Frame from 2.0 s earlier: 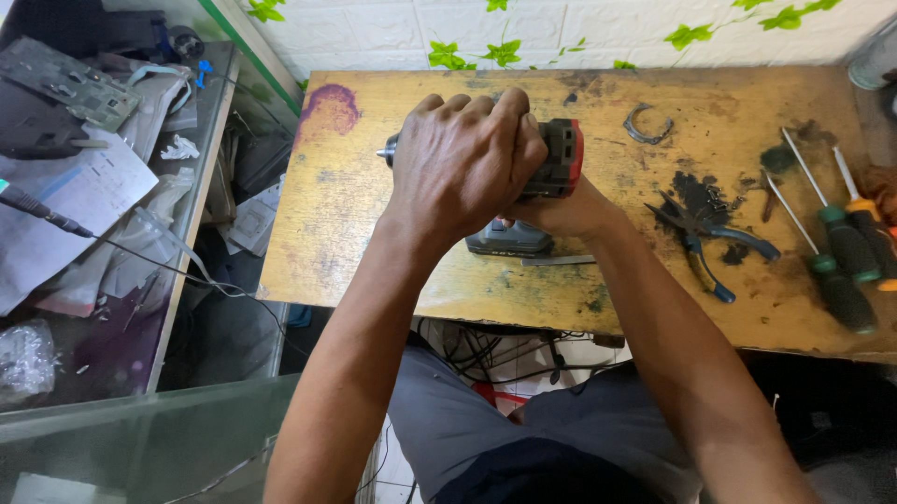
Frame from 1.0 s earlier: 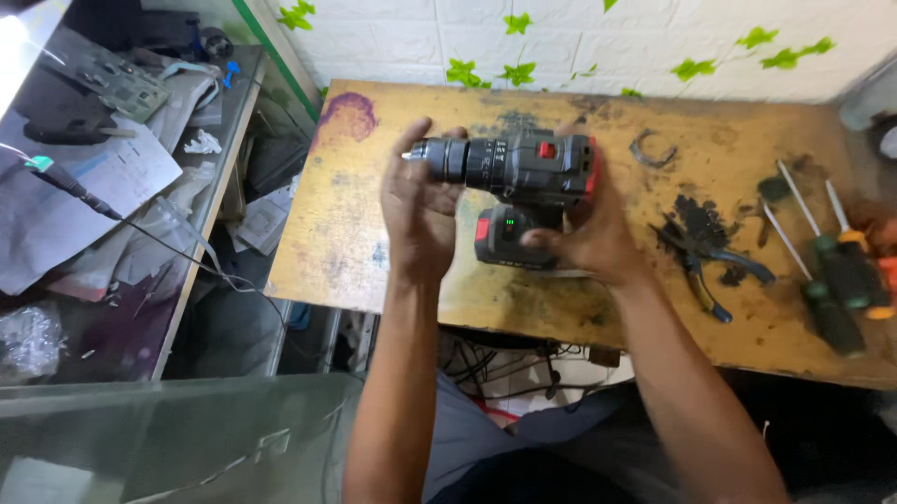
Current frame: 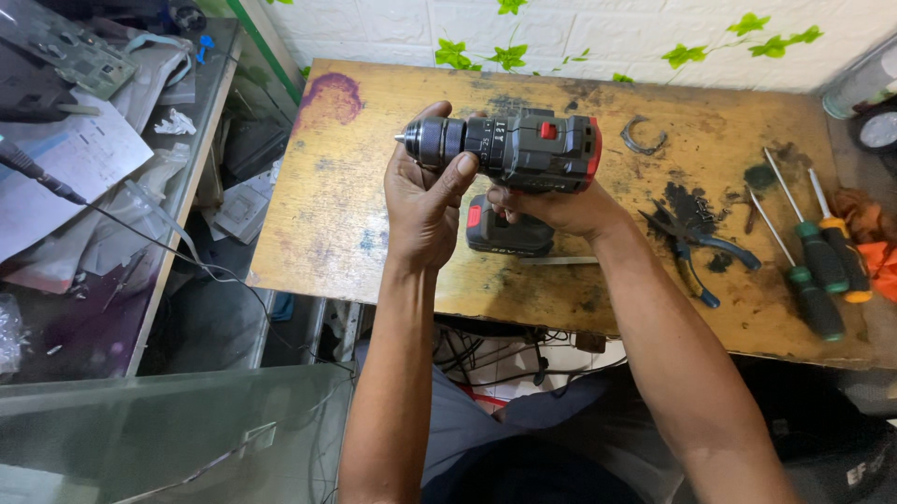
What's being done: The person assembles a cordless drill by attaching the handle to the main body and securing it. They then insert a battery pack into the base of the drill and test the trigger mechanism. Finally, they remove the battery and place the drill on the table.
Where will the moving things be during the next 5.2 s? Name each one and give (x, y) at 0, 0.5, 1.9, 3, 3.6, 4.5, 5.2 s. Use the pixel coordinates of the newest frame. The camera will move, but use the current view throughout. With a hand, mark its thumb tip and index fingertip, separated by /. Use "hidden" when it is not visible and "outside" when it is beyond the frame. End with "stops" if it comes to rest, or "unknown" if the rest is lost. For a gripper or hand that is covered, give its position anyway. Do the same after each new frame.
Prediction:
grey and red cordless drill: (521, 148) (522, 150) (522, 150) (455, 174) (463, 198) (478, 196) (452, 195)
black 88V battery pack: (509, 231) (508, 230) (509, 231) (562, 194) (568, 184) stops
left hand: (471, 158)/(442, 108) (473, 157)/(444, 106) (472, 157)/(437, 101) (410, 132)/(456, 112) (417, 157)/(423, 166) (471, 223)/(408, 150) (574, 256)/(558, 138)
right hand: (492, 201)/(500, 207) (492, 201)/(502, 208) (495, 209)/(504, 190) (534, 237)/(543, 153) (533, 230)/(534, 154) (567, 235)/(593, 193) (579, 246)/(605, 152)

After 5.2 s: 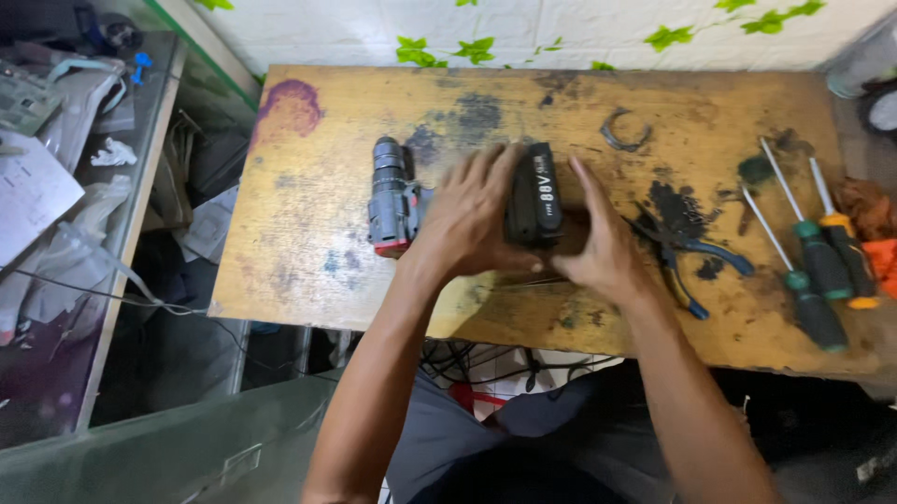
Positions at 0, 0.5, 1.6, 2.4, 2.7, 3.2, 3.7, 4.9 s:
black 88V battery pack: (540, 193) (536, 193) (546, 195) (538, 255) (537, 257) (533, 273) (534, 276) (527, 281)
left hand: (544, 271)/(520, 144) (530, 264)/(508, 167) (555, 245)/(507, 163) (528, 305)/(500, 246) (534, 308)/(497, 246) (518, 330)/(485, 257) (511, 332)/(477, 260) (460, 262)/(466, 268)
right hand: (551, 258)/(572, 158) (523, 268)/(523, 137) (561, 170)/(541, 133) (550, 201)/(506, 213) (543, 202)/(504, 220) (561, 288)/(507, 235) (544, 276)/(511, 240) (534, 242)/(523, 235)

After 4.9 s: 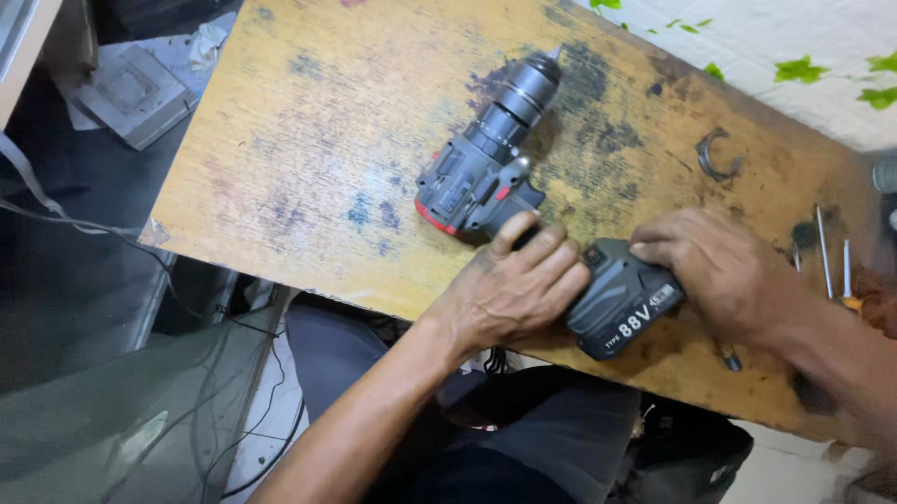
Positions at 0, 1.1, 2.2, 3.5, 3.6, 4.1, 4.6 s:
grey and red cordless drill: (493, 190) (497, 185) (483, 186) (559, 196) (559, 196) (560, 218) (559, 233)
black 88V battery pack: (634, 308) (611, 283) (659, 284) (891, 185) (882, 183) (854, 173) (858, 184)
left hand: (578, 270)/(573, 276) (567, 318)/(563, 245) (606, 335)/(566, 264) (515, 189)/(463, 125) (472, 188)/(450, 130) (520, 240)/(502, 164) (521, 244)/(501, 162)
right hand: (663, 268)/(643, 251) (647, 275)/(648, 235) (620, 286)/(613, 221) (831, 193)/(871, 186) (832, 194)/(867, 175) (829, 196)/(819, 212) unknown

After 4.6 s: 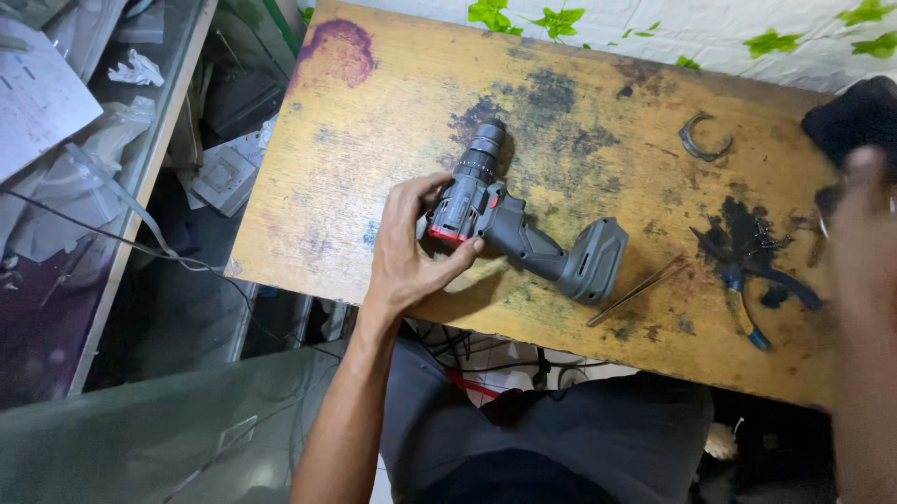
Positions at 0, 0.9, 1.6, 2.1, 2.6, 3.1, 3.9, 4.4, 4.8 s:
grey and red cordless drill: (505, 225) (481, 182) (461, 196) (449, 221) (475, 211) (499, 216) (509, 205) (508, 199) (496, 201)
left hand: (473, 239)/(447, 177) (454, 225)/(430, 198) (470, 289)/(379, 180) (450, 284)/(372, 199) (479, 277)/(411, 201) (488, 274)/(457, 224) (490, 277)/(453, 234) (469, 268)/(436, 222) (464, 303)/(415, 216)

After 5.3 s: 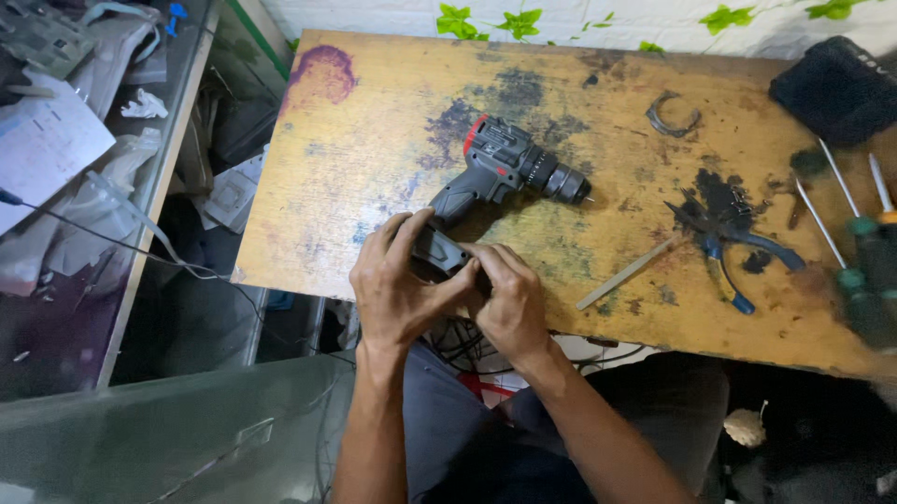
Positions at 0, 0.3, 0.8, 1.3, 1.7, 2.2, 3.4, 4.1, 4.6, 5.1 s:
grey and red cordless drill: (479, 181) (479, 181) (494, 176) (528, 187) (526, 175) (523, 174) (525, 170) (535, 163) (553, 159) (551, 156)
left hand: (479, 261)/(433, 209) (475, 261)/(434, 214) (489, 215)/(464, 161) (542, 228)/(514, 207) (502, 225)/(484, 184) (501, 209)/(476, 175) (512, 220)/(469, 170) (514, 218)/(515, 147) (508, 217)/(528, 146) (524, 217)/(523, 143)
right hand: (473, 264)/(456, 250) (467, 264)/(455, 250) (451, 274)/(470, 240) (694, 258)/(710, 240) (535, 241)/(541, 182) (539, 230)/(537, 187) (554, 214)/(542, 180) (503, 206)/(517, 199) (506, 211)/(526, 197) (504, 210)/(523, 195)

